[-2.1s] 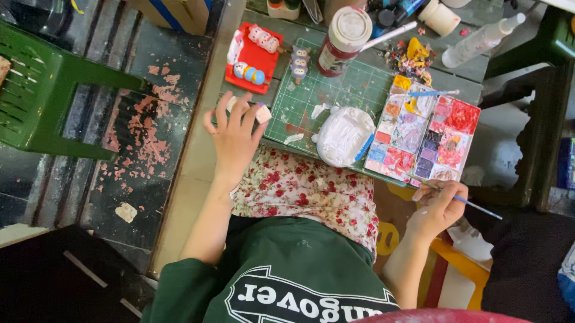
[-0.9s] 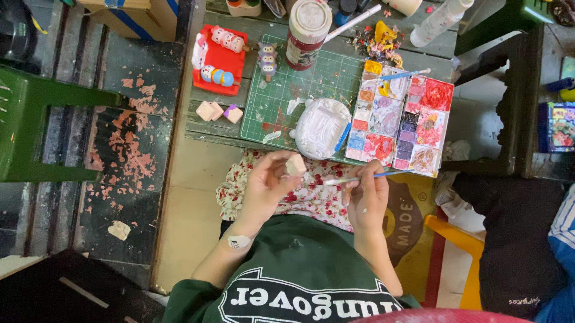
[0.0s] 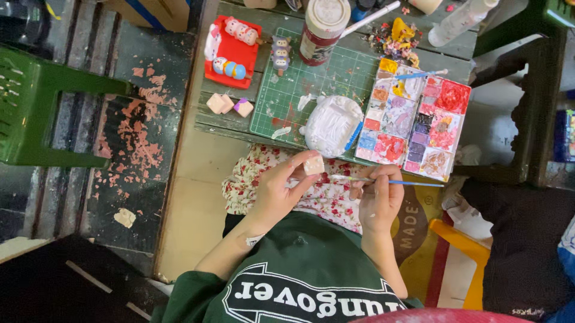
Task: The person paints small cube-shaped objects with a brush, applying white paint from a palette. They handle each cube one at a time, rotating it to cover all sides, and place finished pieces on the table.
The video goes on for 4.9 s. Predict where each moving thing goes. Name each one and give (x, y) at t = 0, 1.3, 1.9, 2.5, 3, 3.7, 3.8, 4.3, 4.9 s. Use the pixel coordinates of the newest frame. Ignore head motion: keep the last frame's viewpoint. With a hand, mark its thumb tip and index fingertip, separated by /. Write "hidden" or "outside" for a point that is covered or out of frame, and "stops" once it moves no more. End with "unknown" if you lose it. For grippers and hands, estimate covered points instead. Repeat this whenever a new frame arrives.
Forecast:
small cube with white paint: (314, 165) (312, 170) (316, 179) stops
long blue-handled paintbrush: (386, 181) (379, 183) (386, 186) (387, 189) (396, 191) (383, 220) (382, 217) (392, 202) (390, 212)
left hand: (315, 178)/(313, 154) (306, 182)/(310, 159) (309, 184)/(315, 165) (309, 187)/(315, 167) (309, 187)/(313, 164) (308, 187)/(310, 161) (309, 186)/(310, 160) (309, 186)/(313, 162) (309, 186)/(317, 162)
right hand: (384, 174)/(377, 176) (378, 180)/(372, 180) (376, 182)/(372, 182) (373, 183)/(369, 183) (386, 184)/(382, 182) (363, 205)/(356, 201) (367, 204)/(361, 198) (380, 197)/(372, 190) (373, 204)/(362, 200)

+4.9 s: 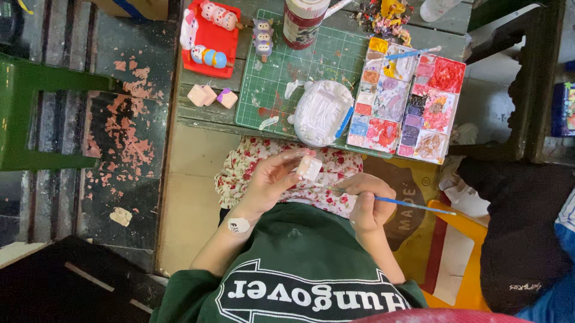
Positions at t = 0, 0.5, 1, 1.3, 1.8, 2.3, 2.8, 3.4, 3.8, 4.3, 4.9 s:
small cube with white paint: (309, 168) (310, 171) (315, 174) (319, 174) (325, 180) (307, 164) (310, 149) (315, 162) stops
long blue-handled paintbrush: (385, 199) (393, 172) (391, 179) (396, 180) (411, 196) (402, 181) (402, 171) (385, 154) (388, 157) (389, 171) (389, 171)
left hand: (301, 177)/(307, 152) (298, 175)/(309, 155) (302, 177)/(313, 158) (308, 179)/(319, 159) (314, 186)/(327, 163) (297, 173)/(306, 149) (302, 162)/(304, 134) (303, 169)/(300, 140) (301, 169)/(296, 150) (303, 168)/(299, 153) (304, 168)/(300, 155)
right hand: (367, 192)/(356, 188) (384, 169)/(371, 170) (379, 173)/(367, 175) (391, 176)/(377, 175) (403, 192)/(389, 191) (399, 177)/(385, 176) (395, 166)/(386, 164) (373, 147)/(363, 151) (371, 149)/(363, 153) (370, 160)/(362, 162) (368, 160)/(358, 163)

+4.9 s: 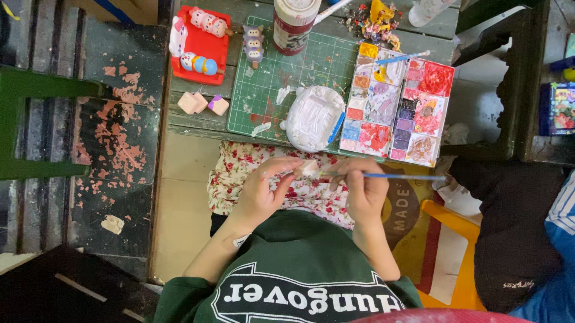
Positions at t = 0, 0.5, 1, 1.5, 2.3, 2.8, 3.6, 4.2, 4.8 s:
small cube with white paint: (307, 168) (304, 169) (293, 167) (286, 167) (270, 162) (276, 162) (288, 167) stops
long blue-handled paintbrush: (381, 176) (391, 163) (425, 165) (422, 157) (398, 119) (404, 126) (366, 175) (370, 177) (377, 176)
left hand: (294, 175)/(289, 162) (291, 178)/(283, 161) (283, 177)/(273, 157) (275, 170)/(268, 162) (262, 174)/(256, 156) (268, 173)/(265, 155) (279, 179)/(276, 158) stops
right hand: (359, 165)/(350, 168) (379, 156)/(368, 159) (408, 151)/(400, 152) (413, 147)/(415, 145) (404, 117)/(404, 117) (406, 121)/(404, 121) (372, 171)/(364, 171) stops

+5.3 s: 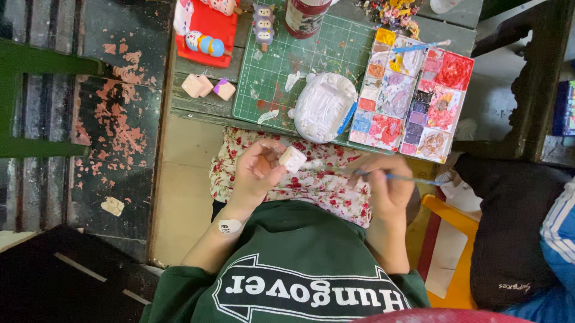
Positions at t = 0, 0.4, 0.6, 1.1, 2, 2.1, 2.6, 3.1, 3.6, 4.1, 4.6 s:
small cube with white paint: (292, 159) (295, 157) (295, 158) (292, 164) (294, 178) (294, 179) (294, 182) (303, 171) (308, 169) stops
long blue-handled paintbrush: (382, 175) (378, 171) (378, 171) (369, 178) (381, 163) (369, 173) (370, 160) (387, 157) (383, 163) (387, 158) (375, 171)
left hand: (282, 170)/(278, 148) (280, 160)/(286, 145) (281, 159)/(292, 149) (278, 163)/(289, 151) (279, 175)/(294, 151) (281, 175)/(296, 152) (283, 174)/(299, 149) (295, 180)/(282, 143) (300, 179)/(281, 153) (303, 175)/(286, 158) (300, 175)/(284, 162)
right hand: (373, 170)/(370, 168) (382, 166)/(378, 165) (377, 168)/(375, 164) (376, 171)/(374, 168) (393, 156)/(386, 156) (384, 164)/(374, 167) (385, 156)/(374, 159) (404, 149)/(391, 152) (391, 157)/(381, 157) (393, 154)/(382, 155) (386, 165)/(376, 165)

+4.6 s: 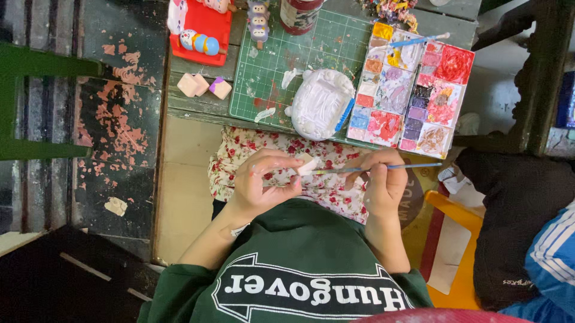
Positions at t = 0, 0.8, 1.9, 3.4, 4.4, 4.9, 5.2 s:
small cube with white paint: (307, 166) (285, 153) (291, 152) (292, 154) (291, 154) (292, 151) (296, 151)
long blue-handled paintbrush: (376, 168) (421, 118) (412, 140) (377, 165) (375, 167) (374, 180) (376, 177)
left hand: (300, 172)/(283, 159) (280, 167)/(253, 142) (286, 165)/(260, 144) (288, 164)/(264, 144) (282, 157)/(271, 141) (281, 154)/(274, 136) (285, 155)/(276, 140)
right hand: (387, 161)/(376, 161) (415, 110)/(417, 110) (404, 133)/(400, 134) (369, 163)/(366, 160) (367, 164)/(365, 161) (359, 172)/(357, 170) (362, 171)/(359, 169)

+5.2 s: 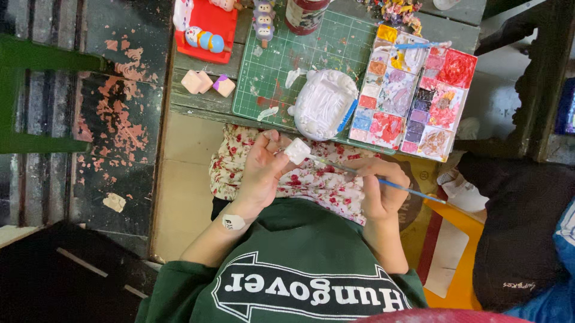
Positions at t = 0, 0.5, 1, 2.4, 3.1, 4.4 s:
small cube with white paint: (297, 151) (295, 149) (294, 150) (255, 133) (285, 140) (297, 149)
long blue-handled paintbrush: (377, 179) (374, 184) (366, 190) hidden (423, 123) (376, 161)
left hand: (286, 155)/(278, 140) (291, 161)/(270, 140) (290, 163)/(267, 142) (253, 144)/(232, 128) (278, 151)/(261, 130) (292, 161)/(270, 140)
right hand: (363, 172)/(361, 171) (361, 176)/(358, 174) (353, 178)/(348, 179) unknown

